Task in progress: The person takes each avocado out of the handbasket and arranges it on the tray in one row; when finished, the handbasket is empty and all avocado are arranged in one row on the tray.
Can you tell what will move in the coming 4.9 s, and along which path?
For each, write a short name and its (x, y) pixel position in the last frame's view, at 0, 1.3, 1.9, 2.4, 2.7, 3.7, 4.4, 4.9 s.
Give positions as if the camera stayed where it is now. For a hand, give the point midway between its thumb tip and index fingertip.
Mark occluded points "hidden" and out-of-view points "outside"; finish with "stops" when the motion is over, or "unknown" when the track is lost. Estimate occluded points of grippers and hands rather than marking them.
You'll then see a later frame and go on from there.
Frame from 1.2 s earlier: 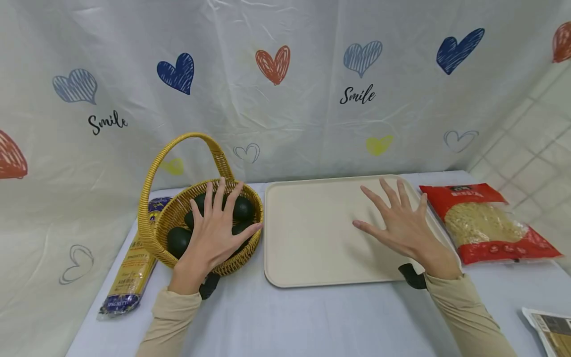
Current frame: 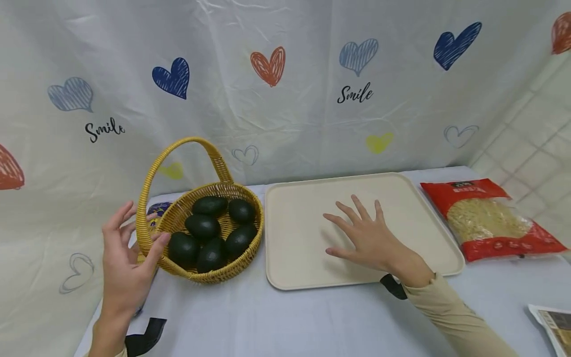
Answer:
left hand: (156, 220) (160, 234) stops
right hand: (334, 232) (273, 236) (249, 242) (244, 247) (243, 248) (236, 252) (243, 240) (240, 244)

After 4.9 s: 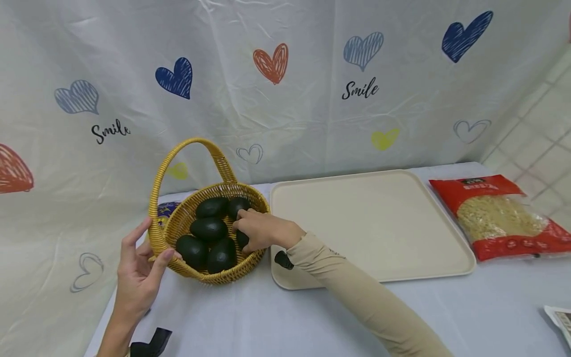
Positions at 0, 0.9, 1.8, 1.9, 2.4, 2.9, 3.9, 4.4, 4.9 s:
dark green avocado: (244, 238) (239, 238) (243, 214) (252, 207) (292, 190) (302, 209) (291, 223) (283, 223) (283, 222)
right hand: (244, 243) (242, 242) (245, 218) (252, 209) (294, 191) (304, 209) (295, 224) (286, 224) (286, 223)

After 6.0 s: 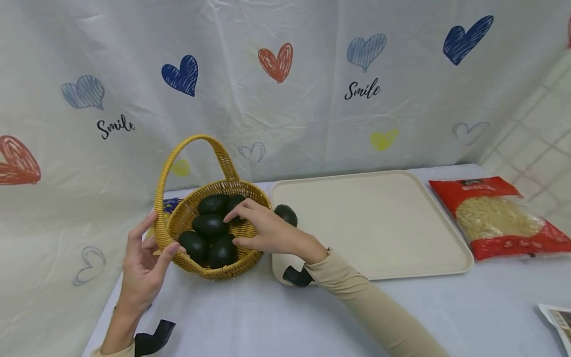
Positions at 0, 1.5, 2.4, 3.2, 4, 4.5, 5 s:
dark green avocado: (222, 252) (217, 251) (234, 239) (235, 241) (233, 243) (231, 245) (230, 235)
right hand: (236, 234) (218, 256) (235, 239) (234, 244) (234, 250) (232, 251) (231, 241)

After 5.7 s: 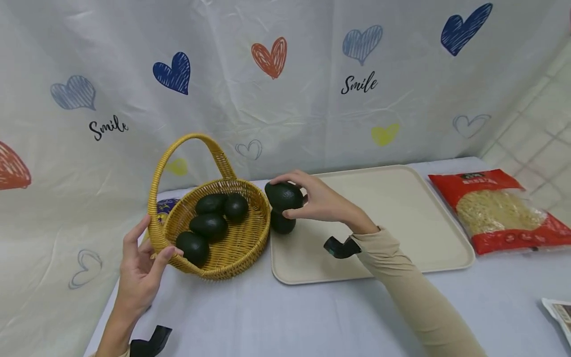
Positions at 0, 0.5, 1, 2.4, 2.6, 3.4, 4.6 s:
dark green avocado: (284, 196) (312, 204) (312, 211) (307, 214) (306, 214) (307, 214) (308, 209)
right hand: (285, 200) (312, 205) (314, 212) (312, 214) (313, 214) (314, 213) (318, 204)

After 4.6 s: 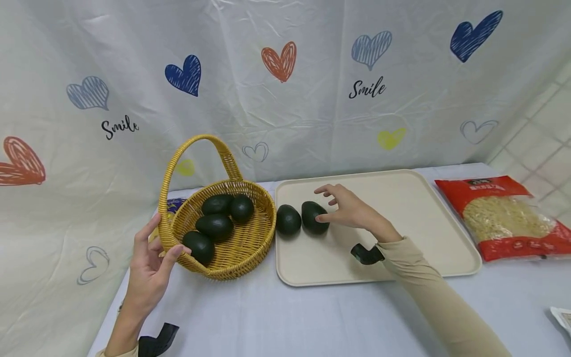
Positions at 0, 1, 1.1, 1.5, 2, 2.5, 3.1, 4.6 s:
dark green avocado: (242, 208) (242, 208) (242, 208) (240, 207) (239, 209) (242, 215) (247, 235) (242, 230)
right hand: (324, 206) (244, 200) (242, 200) (241, 206) (240, 210) (241, 219) (244, 238) (243, 234)

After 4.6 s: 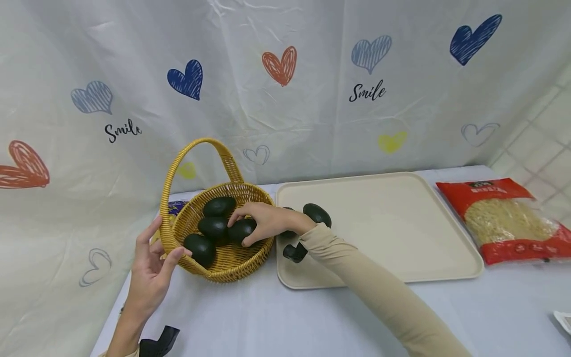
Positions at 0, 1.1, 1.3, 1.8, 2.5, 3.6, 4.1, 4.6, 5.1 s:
dark green avocado: (243, 232) (347, 207) (353, 209) (351, 215) (357, 218) (344, 216) stops
right hand: (244, 236) (349, 208) (355, 209) (352, 214) (355, 213) (347, 212) (344, 213) (347, 217) (351, 216)

